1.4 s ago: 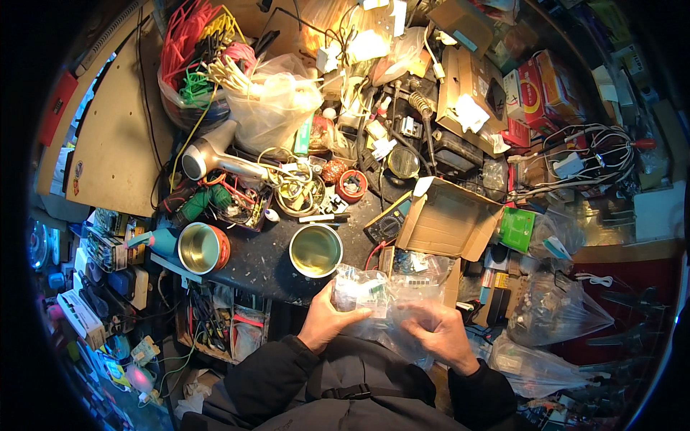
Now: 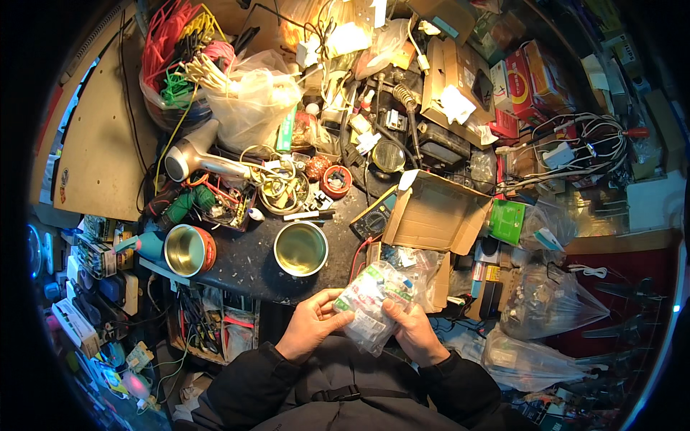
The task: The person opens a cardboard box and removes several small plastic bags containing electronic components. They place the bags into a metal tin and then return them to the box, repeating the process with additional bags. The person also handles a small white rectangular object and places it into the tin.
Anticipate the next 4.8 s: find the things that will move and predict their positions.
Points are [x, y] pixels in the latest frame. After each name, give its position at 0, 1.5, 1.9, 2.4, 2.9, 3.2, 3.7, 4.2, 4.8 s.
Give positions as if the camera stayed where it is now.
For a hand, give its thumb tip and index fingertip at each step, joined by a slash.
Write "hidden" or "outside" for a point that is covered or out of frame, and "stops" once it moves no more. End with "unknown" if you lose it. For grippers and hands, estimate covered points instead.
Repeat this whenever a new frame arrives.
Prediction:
bunch of small clear bags with white and green labels: [374, 306] [339, 310] [310, 265] [301, 253] [301, 250] [297, 246] [295, 248] [305, 250] [305, 250]
left hand: [352, 315]/[350, 295] [323, 292]/[321, 280] [283, 259]/[274, 236] [284, 259]/[280, 236] [285, 261]/[282, 237] [285, 260]/[282, 236] [283, 260]/[282, 237] [263, 266]/[263, 261] [372, 308]/[384, 288]
right hand: [386, 301]/[372, 289] [345, 324]/[349, 298] [319, 270]/[329, 248] [310, 250]/[317, 234] [311, 262]/[312, 255] [309, 259]/[309, 256] [301, 256]/[307, 252] [380, 308]/[376, 299] [416, 289]/[428, 274]

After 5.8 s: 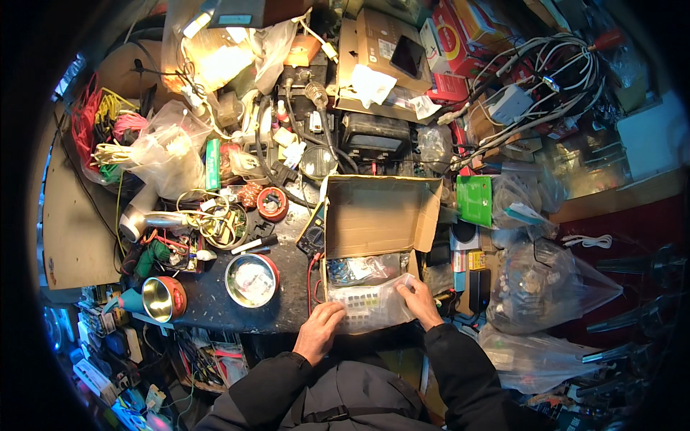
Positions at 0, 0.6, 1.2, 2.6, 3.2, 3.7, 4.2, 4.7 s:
large zip bag with rows of small components: [369, 305] [372, 311] [383, 315] [220, 332] [216, 312] [219, 298] stops
small clear bag of blue components: [361, 269] [361, 269] [361, 269] [361, 269] [361, 269] [361, 269] [353, 272] [331, 292]
left hand: [338, 330]/[344, 312] [331, 327]/[338, 312] [357, 352]/[352, 305] [226, 346]/[234, 329] [221, 322]/[221, 312] [220, 311]/[216, 304] [215, 332]/[213, 327] [232, 326]/[231, 320]
right hand: [399, 286]/[396, 286] [394, 306]/[395, 293] [415, 296]/[409, 308] [328, 330]/[322, 330] [348, 334]/[341, 334] [386, 274]/[398, 259] [362, 273]/[371, 275] [358, 283]/[354, 280]

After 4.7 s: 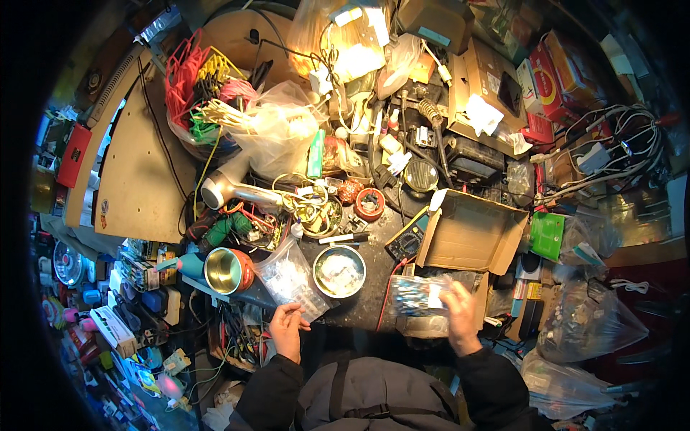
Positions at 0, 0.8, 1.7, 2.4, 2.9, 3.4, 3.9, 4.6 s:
small clear bag of blue components: [418, 295] [344, 271] [337, 265] [341, 272] stops
clear zip bag with red seal line: [437, 314] [437, 314] [437, 314] [437, 314] [437, 314] [437, 313] [453, 307] [455, 317]
left hand: [298, 312]/[298, 305] [337, 283]/[336, 261] [339, 301]/[355, 279] [344, 333]/[356, 324] [382, 347]/[399, 340] [396, 346]/[413, 334] [423, 313]/[434, 296] [419, 324]/[435, 299]
right hand: [441, 291]/[437, 288] [363, 289]/[357, 268] [466, 307]/[465, 298] [459, 325]/[465, 312] [436, 333]/[447, 322] [438, 325]/[440, 322] [461, 306]/[455, 304] [450, 301]/[463, 288]

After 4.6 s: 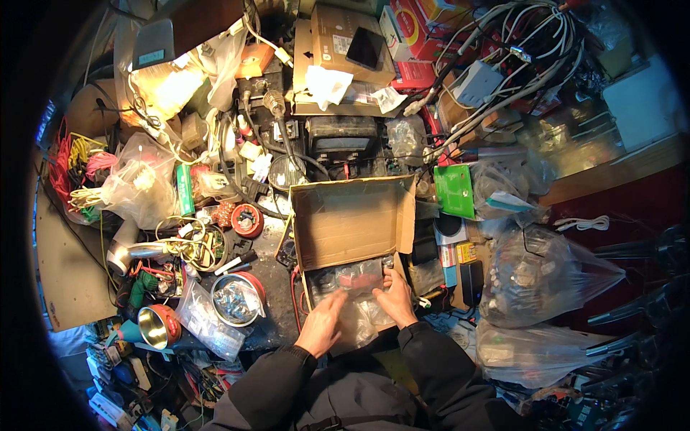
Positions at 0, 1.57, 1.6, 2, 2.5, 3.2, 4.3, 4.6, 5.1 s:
clear zip bag with red seal line: [361, 318] [369, 307] [369, 308] [357, 313] [323, 314] [307, 314] [314, 327] [322, 321] [333, 327]
tiny clear bag with a black component: hidden [412, 290] [414, 290] [399, 293] [359, 318] [368, 307] [351, 331] [351, 331] [344, 346]
left hand: [340, 327]/[346, 298] [354, 295]/[363, 276] [353, 295]/[363, 276] [321, 302]/[327, 298] [320, 298]/[344, 295] [334, 334]/[331, 295] [332, 346]/[335, 315] [338, 348]/[341, 319] [322, 325]/[339, 318]
right hand: [373, 289]/[385, 271] [407, 291]/[416, 288] [408, 292]/[418, 289] [392, 301]/[397, 285] [354, 330]/[353, 309] [370, 314]/[370, 294] [350, 333]/[352, 311] [351, 341]/[353, 322] [352, 352]/[353, 339]

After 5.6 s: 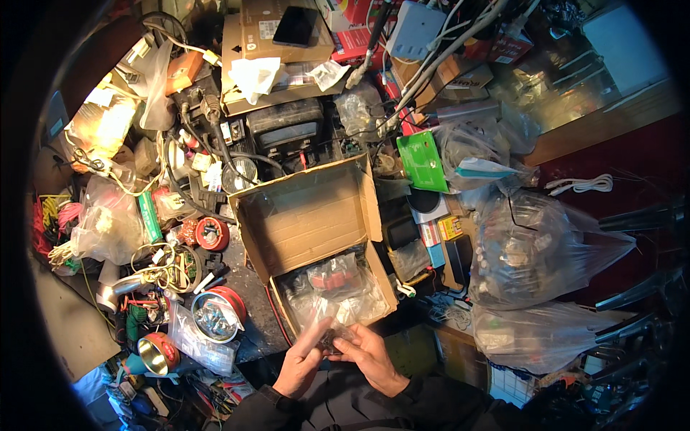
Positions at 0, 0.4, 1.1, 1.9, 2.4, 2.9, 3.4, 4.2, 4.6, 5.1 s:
clear zip bag with red seal line: [321, 329] [321, 342] [316, 348] [308, 343] [308, 365] [297, 387] stops
clear bag of red and dark components: [333, 278] [333, 278] [333, 279] [350, 309] [311, 355] [290, 378] stops
frosted plastic bag with dark parts: hidden hidden hidden hidden [324, 306] [324, 306] [330, 301] [338, 255] [365, 274] [347, 289]
left hand: [315, 345]/[326, 322] [306, 335]/[326, 335] [319, 358]/[307, 328] [308, 348]/[301, 329] [309, 372]/[307, 338] [290, 391]/[287, 366] [284, 390]/[283, 367] [286, 386]/[285, 363] stops
right hand: [336, 339]/[332, 333] [335, 345]/[339, 338] [347, 292]/[351, 256] [360, 327]/[355, 290] [331, 371]/[320, 336] [346, 325]/[353, 305] [374, 282]/[348, 277] [351, 261]/[347, 260] [383, 261]/[368, 258] [357, 292]/[356, 297]

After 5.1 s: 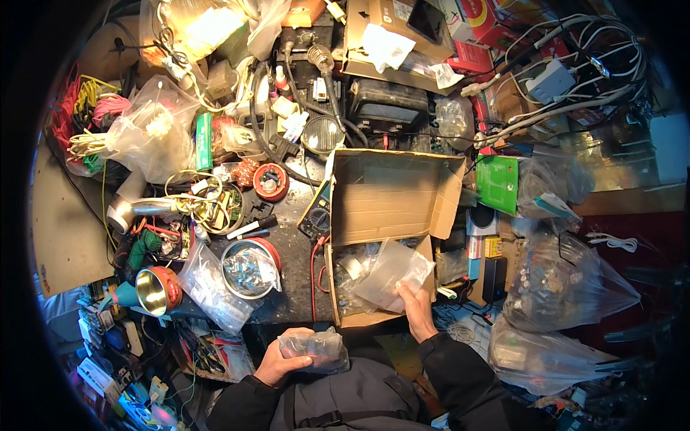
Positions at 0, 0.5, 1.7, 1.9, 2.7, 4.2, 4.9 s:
clear zip bag with red seal line: [314, 359] [318, 357] [363, 355] [348, 369] [322, 381] [321, 373] [299, 374]
clear bag of red and dark components: [312, 349] [317, 347] [361, 350] [348, 364] [323, 376] [321, 367] [298, 368]
frosted plastic bag with dark parts: [392, 276] [376, 302] [374, 340] [358, 353] [330, 368] [327, 361] [301, 362]
small clear bag with white rectangular label: hidden hidden hidden hidden hidden [389, 303] [332, 304]
left hand: [310, 360]/[310, 334] [316, 360]/[314, 331] [368, 372]/[366, 330] [351, 387]/[344, 340] [316, 398]/[319, 353] [307, 388]/[309, 347] [286, 389]/[289, 349]
right hand: [398, 282]/[393, 286] [391, 326]/[384, 320] [381, 343]/[391, 326] [365, 362]/[367, 348] [363, 381]/[351, 368] [417, 290]/[415, 294] [349, 291]/[353, 292]

